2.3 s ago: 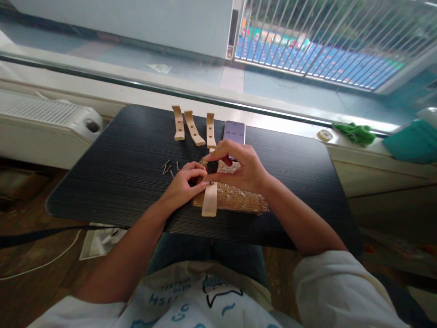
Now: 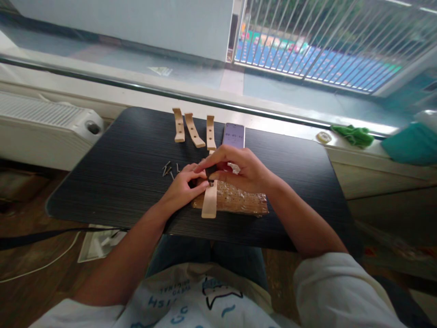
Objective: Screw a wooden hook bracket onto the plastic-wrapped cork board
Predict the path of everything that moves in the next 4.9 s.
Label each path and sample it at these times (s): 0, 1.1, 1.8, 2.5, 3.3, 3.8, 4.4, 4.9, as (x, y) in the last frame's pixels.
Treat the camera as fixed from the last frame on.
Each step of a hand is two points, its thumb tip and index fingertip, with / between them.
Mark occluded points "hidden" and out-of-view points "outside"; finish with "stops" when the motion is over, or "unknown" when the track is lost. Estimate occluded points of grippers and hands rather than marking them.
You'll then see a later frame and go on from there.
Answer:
right hand: (209, 176)/(199, 168) (204, 176)/(212, 165) (205, 175)/(211, 165) (215, 174)/(203, 165) (208, 178)/(200, 165) (206, 177)/(204, 162) stops

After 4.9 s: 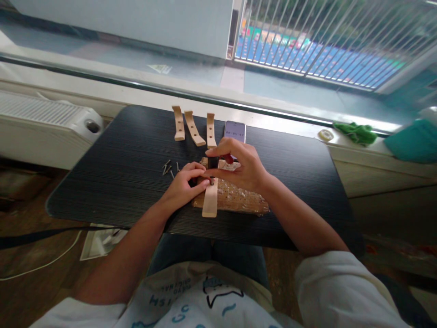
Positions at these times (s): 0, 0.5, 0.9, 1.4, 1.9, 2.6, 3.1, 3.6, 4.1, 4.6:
right hand: (206, 171)/(206, 158) (212, 171)/(202, 164) (210, 173)/(200, 164) (209, 175)/(206, 164) (206, 173)/(211, 159) (208, 167)/(211, 158) (214, 169)/(207, 163) (213, 171)/(199, 164) (207, 176)/(199, 166) (206, 172)/(204, 160)

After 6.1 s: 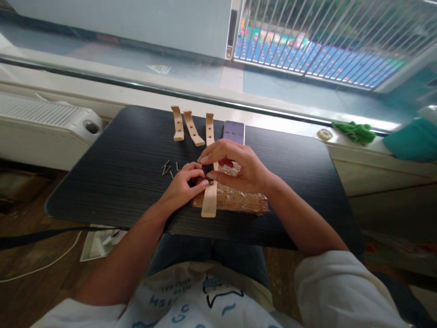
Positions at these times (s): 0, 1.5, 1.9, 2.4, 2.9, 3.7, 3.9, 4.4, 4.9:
small black-handled screwdriver key: (208, 169) (211, 170) (213, 166) (213, 164) (217, 160) (211, 169) stops
right hand: (208, 173)/(202, 166) (210, 175)/(201, 170) (208, 173)/(203, 162) (206, 171)/(206, 160) (209, 164)/(212, 158) (217, 166)/(195, 165) (217, 166)/(195, 162) (213, 171)/(196, 169) (212, 170)/(195, 166)

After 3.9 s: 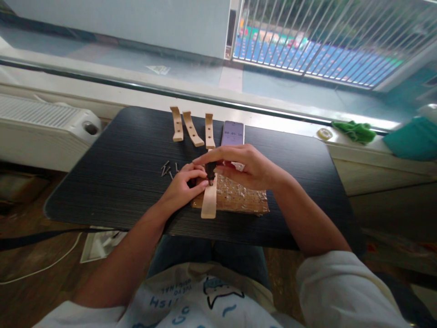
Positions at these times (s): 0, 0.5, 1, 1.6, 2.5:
right hand: (216, 167)/(194, 163) (213, 171)/(195, 170) (212, 170)/(195, 166) (210, 172)/(198, 163) (207, 172)/(204, 159)

